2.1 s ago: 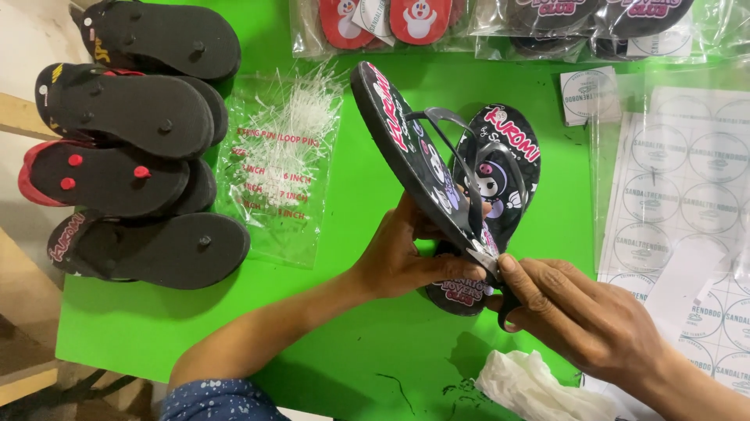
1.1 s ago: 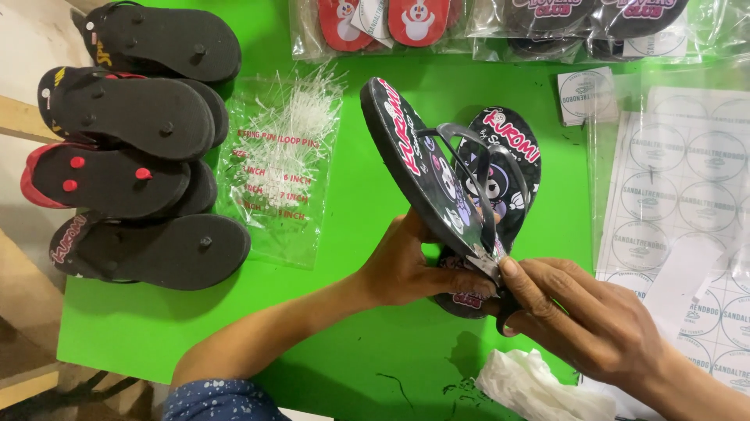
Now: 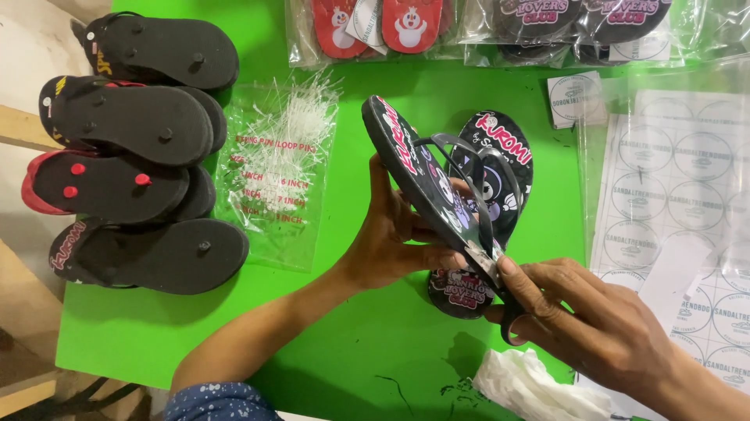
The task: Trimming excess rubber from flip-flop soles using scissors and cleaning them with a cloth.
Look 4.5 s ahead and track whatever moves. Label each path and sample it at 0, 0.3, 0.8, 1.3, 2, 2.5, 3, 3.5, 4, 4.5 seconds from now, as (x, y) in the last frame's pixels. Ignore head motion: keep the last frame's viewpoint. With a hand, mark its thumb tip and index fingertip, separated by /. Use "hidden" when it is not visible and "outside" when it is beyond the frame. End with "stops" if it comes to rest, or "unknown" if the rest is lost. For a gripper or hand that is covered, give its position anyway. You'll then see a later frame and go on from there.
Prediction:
black Kuromi flip-flop: (436, 187) (440, 194) (451, 190) (481, 165) (485, 162) (491, 169) (500, 172) (502, 172) (508, 177) (526, 157)
black-handled scissors: (498, 278) (497, 279) (508, 272) (533, 250) (535, 244) (544, 258) (547, 264) (548, 252) (551, 255) (576, 254)
left hand: (459, 260)/(417, 161) (464, 268)/(420, 172) (478, 264)/(432, 157) (504, 243)/(462, 102) (507, 241)/(467, 103) (515, 258)/(464, 98) (520, 266)/(464, 96) (525, 255)/(471, 103) (530, 263)/(478, 110) (548, 252)/(492, 70)
right hand: (505, 315)/(506, 269) (504, 315)/(507, 268) (510, 308)/(518, 261) (525, 297)/(544, 257) (530, 286)/(548, 239) (532, 303)/(561, 253) (524, 312)/(559, 276) (530, 297)/(562, 250) (538, 303)/(567, 255) (548, 290)/(581, 254)

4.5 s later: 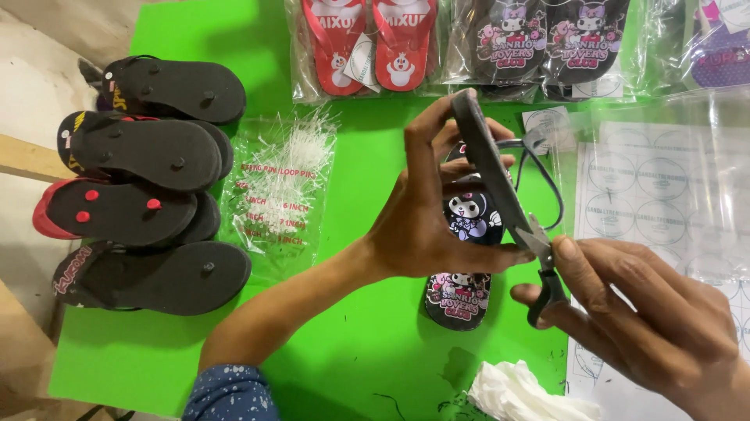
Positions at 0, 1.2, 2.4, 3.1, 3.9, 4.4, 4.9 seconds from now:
black Kuromi flip-flop: (497, 178) (477, 183) (482, 191) stops
black-handled scissors: (546, 261) (492, 244) (484, 250) (482, 251) (482, 254) stops
left hand: (521, 260)/(465, 108) (499, 247)/(440, 142) (500, 243)/(463, 158) (500, 240)/(463, 160) (499, 238)/(451, 158) stops
right hand: (525, 295)/(550, 261) (510, 271)/(501, 235) (500, 277)/(490, 240) (497, 279)/(488, 240) (497, 286)/(488, 242) (506, 283)/(492, 244) (502, 289)/(490, 248)

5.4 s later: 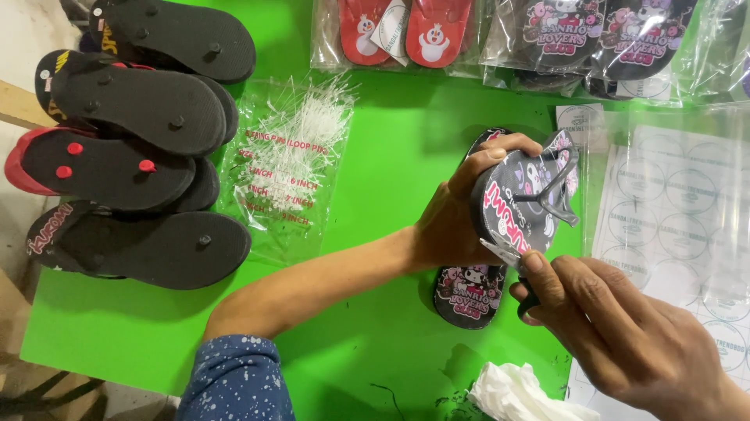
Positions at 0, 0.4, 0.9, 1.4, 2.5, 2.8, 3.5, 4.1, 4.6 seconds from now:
black Kuromi flip-flop: (526, 196) (530, 197) (529, 201) (530, 199) (522, 196) (521, 195) (516, 192) (493, 181) (486, 176)
black-handled scissors: (519, 264) (521, 266) (530, 279) (539, 288) (547, 305) (550, 310) (563, 312) (556, 317) (556, 313)
left hand: (537, 239)/(505, 160) (539, 234)/(509, 169) (532, 219)/(512, 176) (533, 216)/(513, 180) (539, 217)/(524, 199) (537, 214)/(530, 206) (527, 208)/(536, 217) (518, 206)/(536, 225) (523, 215)/(540, 227)
right hand: (532, 299)/(534, 257) (524, 306)/(534, 256) (525, 318)/(542, 260) (535, 323)/(542, 275) (536, 341)/(554, 297) (529, 354)/(555, 301) (550, 355)/(571, 305) (542, 369)/(566, 305) (537, 364)/(571, 299)

